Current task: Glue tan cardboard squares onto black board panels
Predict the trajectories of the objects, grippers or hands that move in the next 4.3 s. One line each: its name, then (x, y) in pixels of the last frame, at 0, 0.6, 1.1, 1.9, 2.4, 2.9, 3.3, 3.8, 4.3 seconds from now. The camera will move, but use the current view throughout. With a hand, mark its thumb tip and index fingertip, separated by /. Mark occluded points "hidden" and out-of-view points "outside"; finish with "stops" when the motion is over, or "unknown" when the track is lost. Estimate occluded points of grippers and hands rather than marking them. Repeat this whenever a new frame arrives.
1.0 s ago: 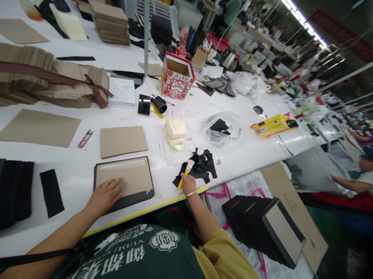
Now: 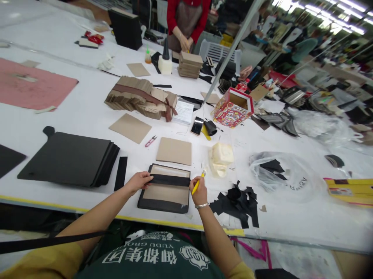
yellow-handled glue brush: (198, 184) (194, 174) (192, 173) (172, 175) (179, 180) (165, 180) (172, 180) (191, 189) (195, 185)
black fabric strip: (171, 181) (171, 171) (171, 170) (171, 170) (168, 170) (168, 170) (168, 170) hidden hidden
black board panel: (67, 158) (67, 158) (67, 158) (67, 158) (67, 158) (70, 153) (74, 149) (168, 189) (167, 189)
left hand: (155, 177)/(152, 179) (155, 167)/(153, 171) (156, 167)/(153, 171) (161, 178)/(167, 172) (148, 183)/(147, 168) unknown
right hand: (193, 181)/(195, 179) (189, 174)/(191, 171) (190, 174)/(191, 170) (172, 180)/(169, 176) (179, 184)/(173, 179) (167, 184)/(160, 177) (163, 184)/(167, 175) (186, 187)/(188, 185) (190, 184)/(194, 178)

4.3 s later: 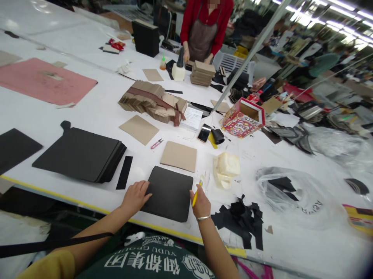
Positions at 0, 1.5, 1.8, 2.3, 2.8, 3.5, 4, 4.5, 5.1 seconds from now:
yellow-handled glue brush: (197, 194) (199, 184) (196, 213) (210, 183) (193, 165) (196, 163) (201, 194) (194, 202) (194, 201)
black board panel: (168, 194) (163, 212) stops
tan cardboard square: (179, 156) (179, 156) (179, 156) (179, 156) (180, 154) (181, 153) (173, 182) (170, 189) (169, 189)
left hand: (151, 194)/(151, 187) (160, 234)/(172, 217) unknown
right hand: (192, 192)/(197, 186) (197, 183)/(195, 184) (196, 209)/(192, 211) (206, 181)/(204, 176) (193, 166)/(191, 164) (195, 165)/(195, 162) (197, 189)/(197, 189) (191, 198)/(191, 198) (191, 198)/(190, 199)

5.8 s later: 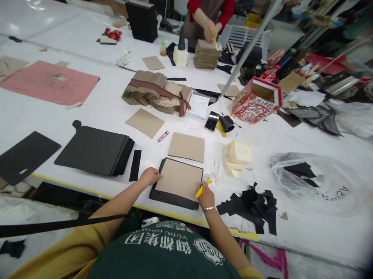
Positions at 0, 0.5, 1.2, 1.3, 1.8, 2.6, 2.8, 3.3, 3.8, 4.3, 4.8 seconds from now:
yellow-handled glue brush: (203, 188) (202, 187) (204, 176) (206, 171) (178, 166) (238, 213) (226, 214) (220, 204) (213, 187) (205, 174) (202, 173)
black fabric strip: hidden hidden hidden hidden hidden (232, 214) (227, 213) (205, 209) (185, 187) (180, 168) (179, 167)
left hand: (164, 176)/(159, 180) (163, 176)/(157, 178) (175, 186)/(179, 173) (174, 188)/(179, 176) (175, 195)/(182, 184) (176, 196)/(183, 187) (176, 196)/(183, 187) (198, 206)/(200, 194) (177, 191)/(176, 191) (165, 165)/(161, 169) (165, 163)/(161, 168)
right hand: (200, 187)/(200, 187) (199, 187)/(201, 187) (200, 173)/(198, 168) (202, 169)/(199, 165) (175, 166)/(173, 166) (230, 210)/(230, 206) (223, 218)/(222, 213) (211, 206)/(215, 202) (205, 183)/(207, 184) (198, 172)/(201, 171) (198, 171)/(200, 169)

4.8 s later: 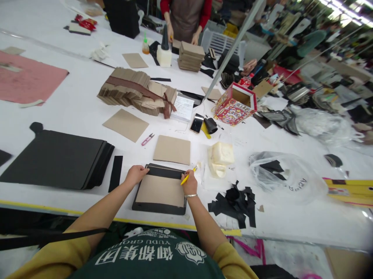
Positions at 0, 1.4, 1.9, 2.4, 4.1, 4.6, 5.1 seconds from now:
yellow-handled glue brush: (188, 177) (190, 188) (186, 191) (190, 192) (243, 191) (168, 149) (172, 135)
black board panel: (55, 158) (55, 158) (42, 157) (157, 189) (164, 190) stops
left hand: (150, 169)/(145, 175) (103, 169)/(89, 155) outside (132, 194)/(131, 195) (169, 169)/(170, 161) (181, 165)/(181, 160) (182, 164)/(179, 159)
right hand: (184, 175)/(186, 173) (184, 188)/(185, 181) (181, 190)/(182, 182) (183, 191)/(186, 189) (238, 184)/(235, 185) (165, 148)/(164, 150) (169, 133)/(168, 135)

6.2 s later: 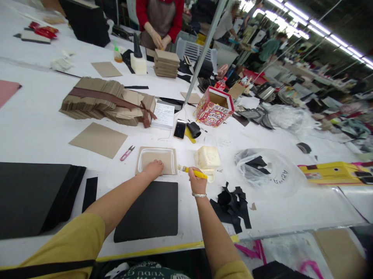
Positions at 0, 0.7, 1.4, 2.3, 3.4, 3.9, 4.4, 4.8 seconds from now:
yellow-handled glue brush: (194, 172) (196, 182) (181, 173) (181, 173) (179, 174) (185, 193) (180, 204) (179, 203)
tan cardboard square: (157, 160) (157, 160) (156, 161) (157, 161) (135, 152) (151, 186) (151, 203) (150, 203)
left hand: (162, 174)/(162, 168) (158, 176)/(162, 168) (159, 175)/(160, 168) (158, 174)/(159, 168) (132, 166)/(130, 162) (111, 192)/(115, 189) (123, 208)/(123, 212) (123, 207)/(124, 211)
right hand: (191, 169)/(188, 169) (192, 179)/(190, 173) (180, 178)/(178, 173) (179, 176)/(178, 172) (172, 173)/(175, 170) (180, 192)/(180, 190) (176, 203)/(176, 202) (175, 202)/(175, 202)

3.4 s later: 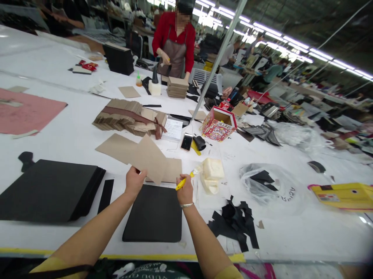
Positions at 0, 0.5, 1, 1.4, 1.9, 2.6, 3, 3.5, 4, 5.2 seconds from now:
yellow-handled glue brush: (185, 181) (189, 198) (184, 210) (184, 209) (184, 208) (182, 208) (182, 207) (184, 205) (176, 197) (196, 228)
tan cardboard square: (148, 159) (159, 191) (158, 207) (157, 207) (156, 207) (156, 206) (157, 207) stops
left hand: (147, 170)/(145, 167) (129, 190)/(131, 188) (134, 207)/(134, 212) (134, 206)/(135, 211) (135, 206)/(134, 211) (134, 206)/(133, 211) (132, 207)/(131, 211) (134, 205)/(131, 206) (154, 220)/(159, 204) (154, 228)/(159, 216)
right hand: (179, 179)/(182, 177) (185, 197)/(185, 195) (180, 208)/(180, 208) (180, 208)/(180, 208) (181, 207)/(180, 207) (181, 209)/(180, 207) (179, 208)/(179, 207) (179, 206)/(182, 202) (172, 198)/(172, 191) (193, 223)/(193, 215)

